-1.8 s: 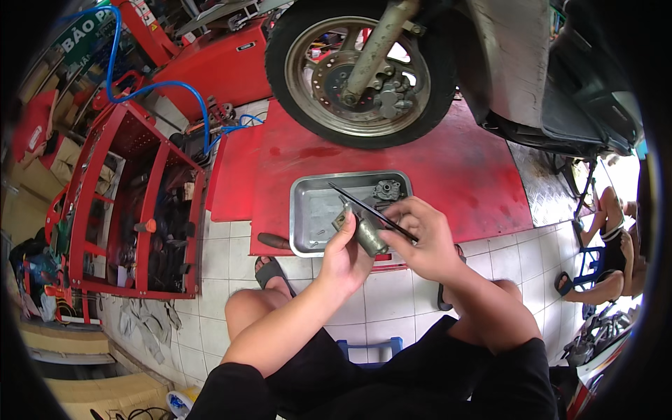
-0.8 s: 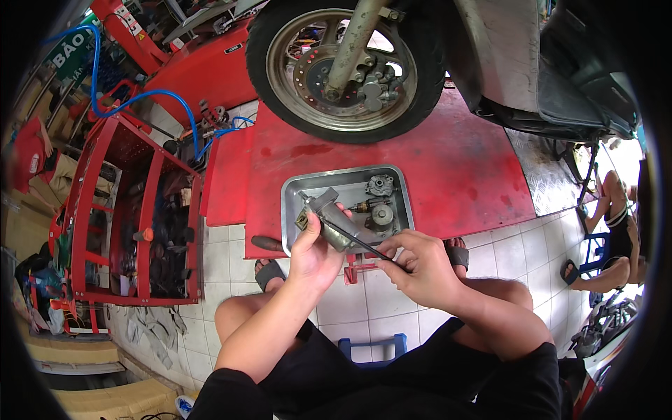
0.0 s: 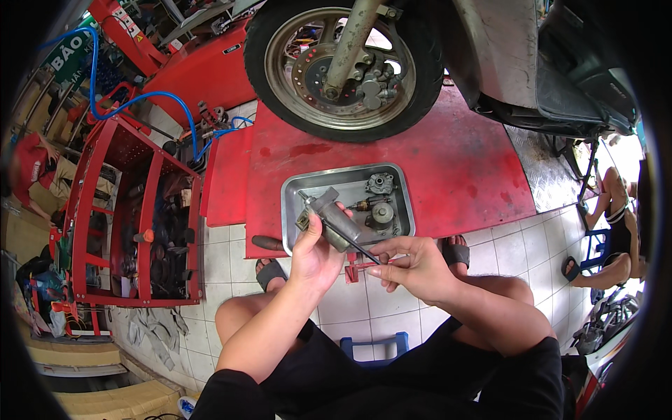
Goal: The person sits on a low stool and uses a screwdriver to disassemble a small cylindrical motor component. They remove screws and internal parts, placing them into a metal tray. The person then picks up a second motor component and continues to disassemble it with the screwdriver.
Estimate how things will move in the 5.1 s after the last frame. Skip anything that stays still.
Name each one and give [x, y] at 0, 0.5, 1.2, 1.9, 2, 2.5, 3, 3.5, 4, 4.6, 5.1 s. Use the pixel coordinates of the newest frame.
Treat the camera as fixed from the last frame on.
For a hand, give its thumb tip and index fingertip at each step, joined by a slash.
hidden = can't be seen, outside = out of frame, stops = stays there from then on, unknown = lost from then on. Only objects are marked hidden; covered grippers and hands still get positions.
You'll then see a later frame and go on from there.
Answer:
left hand: [307, 214]/[331, 201] [336, 226]/[333, 202] stops

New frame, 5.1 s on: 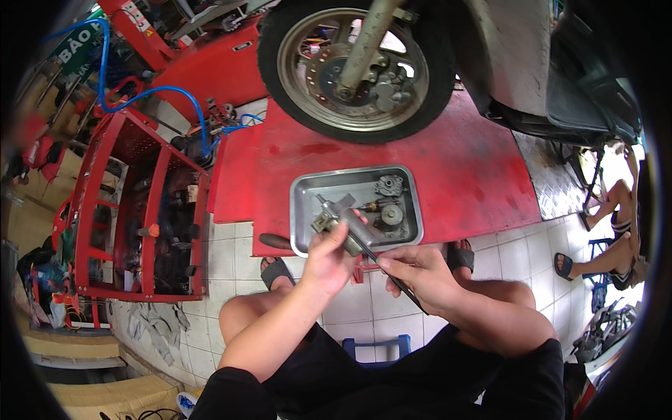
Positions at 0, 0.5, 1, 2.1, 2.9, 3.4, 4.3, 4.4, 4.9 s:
cylindrical metal starter motor: [344, 223] [332, 219] [338, 222] [342, 219] [295, 199] [262, 187] [263, 178] [267, 177] [288, 194]
black screwdriver: [381, 265] [378, 255] [375, 270] [371, 260] [421, 199] [347, 231] [334, 219] [330, 218] [332, 225]
left hand: [341, 221]/[353, 211] [332, 212]/[340, 202] [317, 206]/[340, 200] [315, 207]/[344, 202] [258, 186]/[286, 174] [224, 179]/[249, 168] [225, 185]/[252, 160] [225, 185]/[253, 160] [238, 185]/[280, 169]
right hand: [384, 265]/[378, 262] [392, 269]/[386, 256] [387, 277]/[370, 281] [378, 271]/[366, 269] [413, 214]/[417, 220] [355, 242]/[359, 235] [337, 232]/[342, 222] [332, 232]/[339, 222] [327, 233]/[336, 226]

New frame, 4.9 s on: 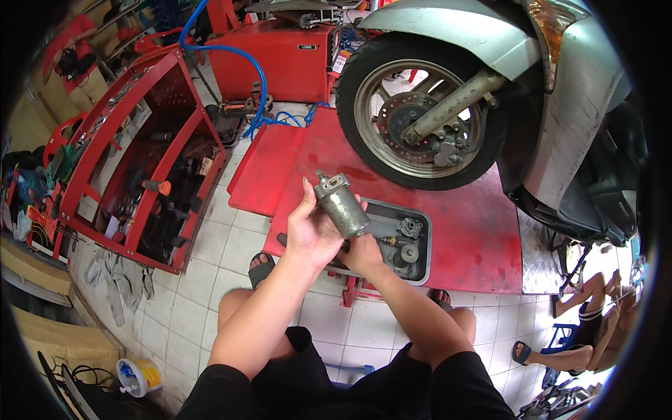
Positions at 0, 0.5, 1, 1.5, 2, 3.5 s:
cylindrical metal starter motor: [341, 206] [328, 202] [328, 197] [330, 198] [337, 204] [387, 241]
black screwdriver: [345, 246] [371, 239] [365, 249] [369, 249] [365, 246] [382, 271]
left hand: [298, 180]/[340, 180] [289, 176]/[325, 176] [289, 173]/[319, 174] [291, 175]/[322, 174] [300, 179]/[329, 180] [378, 223]/[392, 226]
right hand: [339, 252]/[348, 248] [378, 260]/[379, 257] [376, 259]/[378, 258] [382, 260]/[380, 256] [375, 257]/[379, 251] [391, 252]/[396, 249]

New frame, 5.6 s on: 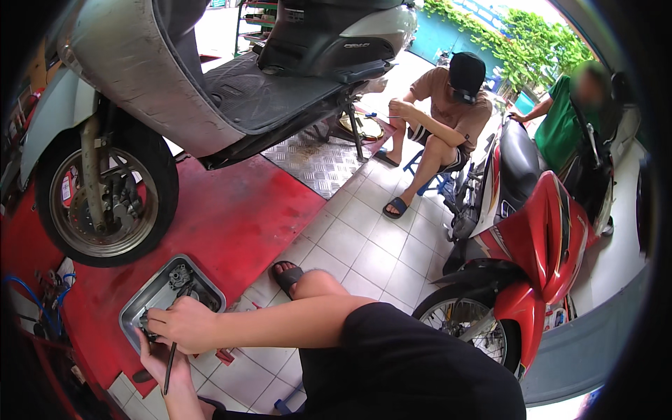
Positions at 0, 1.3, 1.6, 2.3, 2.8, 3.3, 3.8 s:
black screwdriver: [170, 362] [159, 313] [163, 318] [164, 322] [169, 324] [171, 329] [172, 330]
left hand: [135, 326]/[151, 314] [120, 327]/[132, 316] [119, 328]/[125, 319] [124, 328]/[130, 315] [130, 328]/[130, 320] stops
right hand: [163, 343]/[163, 329] [170, 318]/[161, 307] [180, 316]/[173, 308] [182, 319]/[175, 311] [185, 322]/[180, 316] [183, 334]/[176, 322] [186, 333]/[177, 321]

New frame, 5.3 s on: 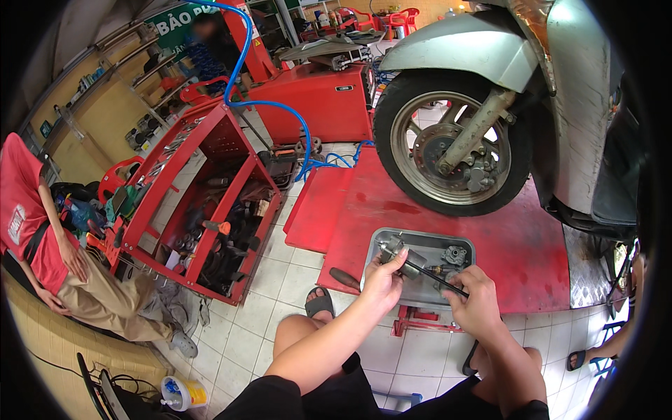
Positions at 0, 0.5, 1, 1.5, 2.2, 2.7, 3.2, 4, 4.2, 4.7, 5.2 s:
black screwdriver: [439, 280] [437, 280] [439, 281] [435, 282] [429, 278] [438, 280] [439, 286] [439, 288] [440, 288] [434, 300] [439, 289]
left hand: [403, 251]/[397, 246] [402, 249]/[397, 243] [404, 252]/[396, 244] [402, 254]/[394, 244] [390, 248]/[392, 240] [378, 236]/[395, 237] [386, 240]/[398, 240] [383, 241]/[398, 241] [383, 241]/[398, 241] [393, 244]/[406, 240] [399, 246]/[404, 240]
right hand: [452, 292]/[455, 282] [450, 292]/[453, 281] [450, 290]/[451, 281] [446, 289]/[448, 278] [441, 289]/[444, 275] [446, 292]/[448, 277] [446, 294]/[447, 280] [446, 295]/[447, 282] [446, 294]/[447, 288] [438, 298]/[429, 307] [443, 297]/[445, 289]

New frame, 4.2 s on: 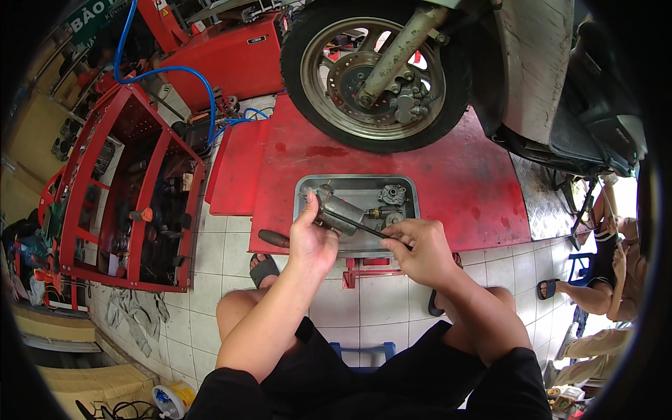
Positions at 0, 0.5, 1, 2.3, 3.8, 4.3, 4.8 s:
cylindrical metal starter motor: [337, 211] [341, 210] [339, 208] [346, 208] [352, 217] [339, 213] [357, 205]
black screwdriver: [380, 235] [376, 249] [379, 236] [378, 241] [386, 213] [374, 218] [397, 200]
left hand: [305, 192]/[324, 189] [315, 194]/[331, 186] [323, 195]/[329, 187] [315, 194]/[333, 182] [320, 197]/[346, 185] [311, 196]/[327, 185] [304, 200]/[345, 184]
right hand: [389, 241]/[388, 234] [381, 247]/[372, 258] [386, 244]/[387, 236] [384, 248]/[385, 246] [398, 230]/[391, 223] [359, 253]/[379, 219] [369, 224]/[378, 218]

